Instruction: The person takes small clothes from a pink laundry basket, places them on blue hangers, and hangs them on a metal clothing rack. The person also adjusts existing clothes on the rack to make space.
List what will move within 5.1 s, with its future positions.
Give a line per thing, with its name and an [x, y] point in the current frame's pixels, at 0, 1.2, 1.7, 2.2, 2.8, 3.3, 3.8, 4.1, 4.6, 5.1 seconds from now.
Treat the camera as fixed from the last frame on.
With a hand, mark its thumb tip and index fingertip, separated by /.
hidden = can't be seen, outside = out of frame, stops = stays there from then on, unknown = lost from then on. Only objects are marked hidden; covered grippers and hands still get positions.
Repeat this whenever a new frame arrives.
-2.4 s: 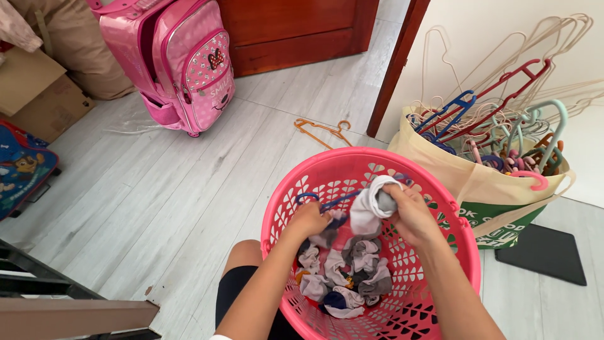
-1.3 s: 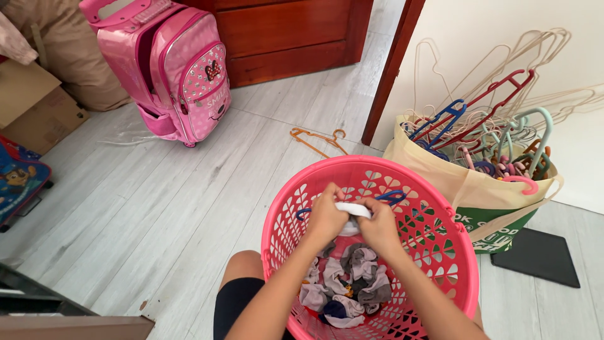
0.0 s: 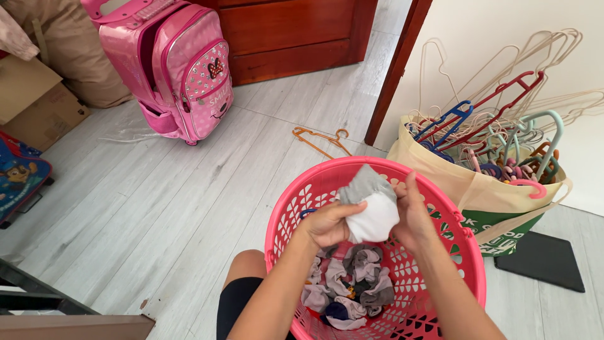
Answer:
white and grey sock: [369, 205] [406, 216] [354, 238] hidden hidden hidden hidden hidden hidden hidden
white sock with grey sole: hidden hidden hidden [369, 288] [366, 202] [356, 187] [349, 196] [357, 193] [353, 204] [345, 202]
left hand: [361, 203]/[378, 202] [345, 174]/[334, 191] [341, 173]/[333, 185] [344, 176]/[339, 186] [333, 171]/[345, 176] [365, 220]/[346, 178] [352, 197]/[347, 181] [345, 203]/[347, 190] [337, 191]/[347, 189] [335, 195]/[331, 195]
right hand: [398, 185]/[379, 185] [393, 191]/[392, 195] [360, 220]/[366, 208] [379, 302]/[382, 293] [379, 188]/[370, 188] [392, 171]/[374, 167] [360, 200]/[357, 194] [373, 181]/[367, 182] [360, 194]/[360, 189] [361, 191]/[363, 191]

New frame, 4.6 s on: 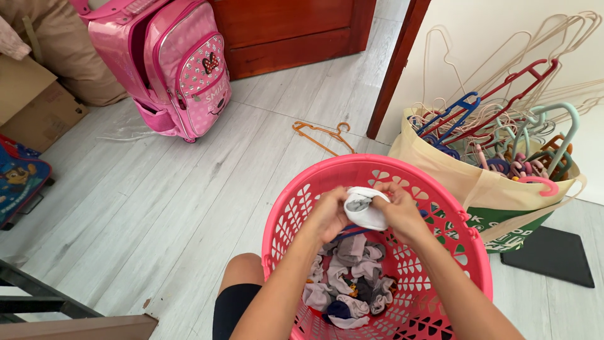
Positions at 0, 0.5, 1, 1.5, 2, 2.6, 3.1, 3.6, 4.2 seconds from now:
white sock with grey sole: [365, 208] [357, 207] [352, 204] [346, 207] [356, 207] [350, 206] [356, 204] [358, 195] [387, 189]
left hand: [348, 195]/[360, 192] [346, 199]/[343, 199] [347, 198]/[342, 198] [335, 200]/[327, 188] [344, 200]/[349, 186] [342, 198]/[331, 191] [349, 200]/[356, 189] [351, 189]/[362, 182] [357, 194]/[365, 187]
right hand: [373, 198]/[373, 192] [374, 195]/[376, 195] [354, 206]/[359, 202] [349, 207]/[345, 202] [357, 203]/[357, 196] [350, 210]/[348, 204] [371, 182]/[355, 190] [388, 170]/[374, 179] [444, 162]/[427, 160]

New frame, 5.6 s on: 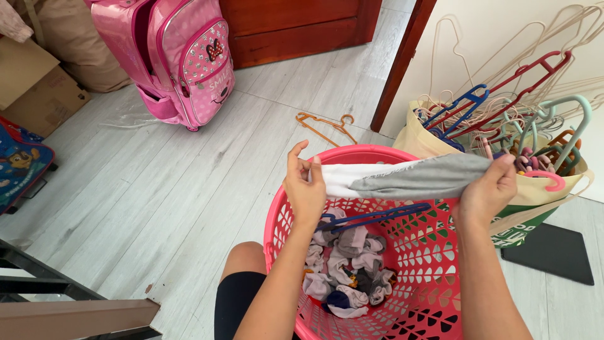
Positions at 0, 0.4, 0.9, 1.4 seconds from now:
white sock with grey sole: [401, 178] [376, 217] hidden hidden
left hand: [317, 159]/[308, 143] [333, 166]/[330, 166] [335, 166]/[334, 163] [331, 165]/[330, 159]
right hand: [509, 159]/[485, 163] [496, 152]/[484, 163] [580, 181]/[568, 176] [528, 178]/[515, 176]

